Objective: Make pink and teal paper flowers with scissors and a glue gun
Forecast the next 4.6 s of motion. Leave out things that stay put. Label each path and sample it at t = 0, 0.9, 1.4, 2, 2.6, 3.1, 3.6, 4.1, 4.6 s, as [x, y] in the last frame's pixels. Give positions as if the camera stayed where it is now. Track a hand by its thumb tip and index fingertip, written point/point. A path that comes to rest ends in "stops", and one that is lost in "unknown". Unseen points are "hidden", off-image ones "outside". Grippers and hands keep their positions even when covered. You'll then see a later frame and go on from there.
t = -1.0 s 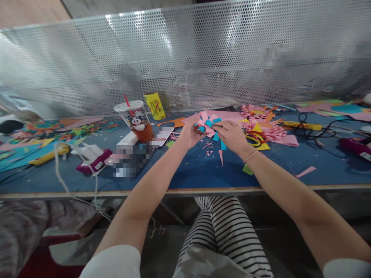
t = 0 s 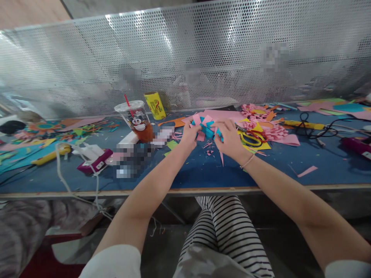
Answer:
pink and teal paper flower: [205, 127] [204, 124] [204, 123] [211, 124] [215, 126] [210, 125] [214, 126] [213, 125] [211, 128]
left hand: [203, 128]/[198, 121] [203, 126]/[196, 118] [205, 126]/[197, 118] [211, 130]/[205, 120] [213, 134]/[208, 119] [203, 132]/[207, 129] [204, 131]/[207, 121] [208, 128]/[204, 121] [204, 128]/[203, 122]
right hand: [216, 135]/[211, 127] [212, 130]/[215, 125] [212, 130]/[214, 128] [213, 129]/[219, 122] [213, 129]/[218, 124] [231, 114]/[221, 124] [221, 124]/[225, 119] [221, 124]/[225, 119] [221, 121]/[222, 122]

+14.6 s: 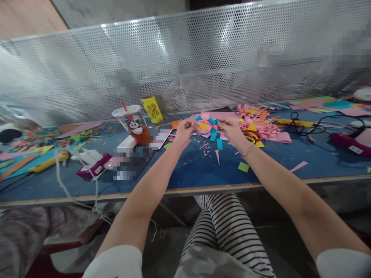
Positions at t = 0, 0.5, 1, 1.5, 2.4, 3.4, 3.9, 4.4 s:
pink and teal paper flower: [204, 127] [202, 127] [204, 123] [203, 124] [202, 125] [204, 130] [203, 130] [200, 137]
left hand: [200, 125]/[194, 125] [199, 124]/[193, 120] [200, 122]/[197, 120] [203, 130]/[197, 119] [204, 134]/[199, 122] [201, 127]/[198, 126] [201, 127]/[197, 125] [196, 131]/[193, 130]
right hand: [216, 123]/[216, 122] [212, 131]/[210, 130] [214, 133]/[208, 133] [210, 137]/[204, 129] [210, 139]/[205, 131] [218, 123]/[217, 123] [218, 123]/[217, 123] [218, 143]/[216, 137]

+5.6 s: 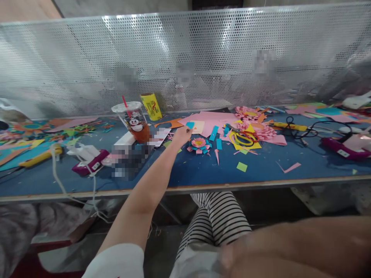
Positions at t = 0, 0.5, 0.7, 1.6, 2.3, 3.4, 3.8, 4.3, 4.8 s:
teal paper strip: [227, 130] [227, 130] [227, 130] [222, 125] [209, 128] [211, 139] [211, 139] [211, 140] [207, 139]

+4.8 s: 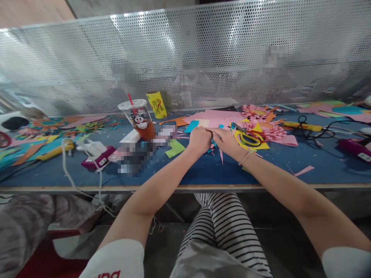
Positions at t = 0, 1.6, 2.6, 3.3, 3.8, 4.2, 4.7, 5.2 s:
teal paper strip: [212, 137] [218, 134] stops
yellow hot glue gun: [302, 126] [302, 126] [314, 106] [247, 122] [239, 128] [238, 127] [240, 124] [239, 133]
left hand: [208, 137]/[208, 137] [217, 139]/[217, 141] [219, 135]/[216, 132] [215, 130]/[211, 131] [215, 131]/[212, 132] [215, 130]/[212, 132] [214, 129]/[211, 130] [218, 131]/[213, 131]
right hand: [213, 135]/[203, 131] [243, 114]/[237, 113] [316, 120]/[327, 112] [244, 128]/[250, 124] [240, 132]/[244, 129] [241, 132]/[244, 129] [240, 131]/[247, 123] [234, 134]/[233, 130]

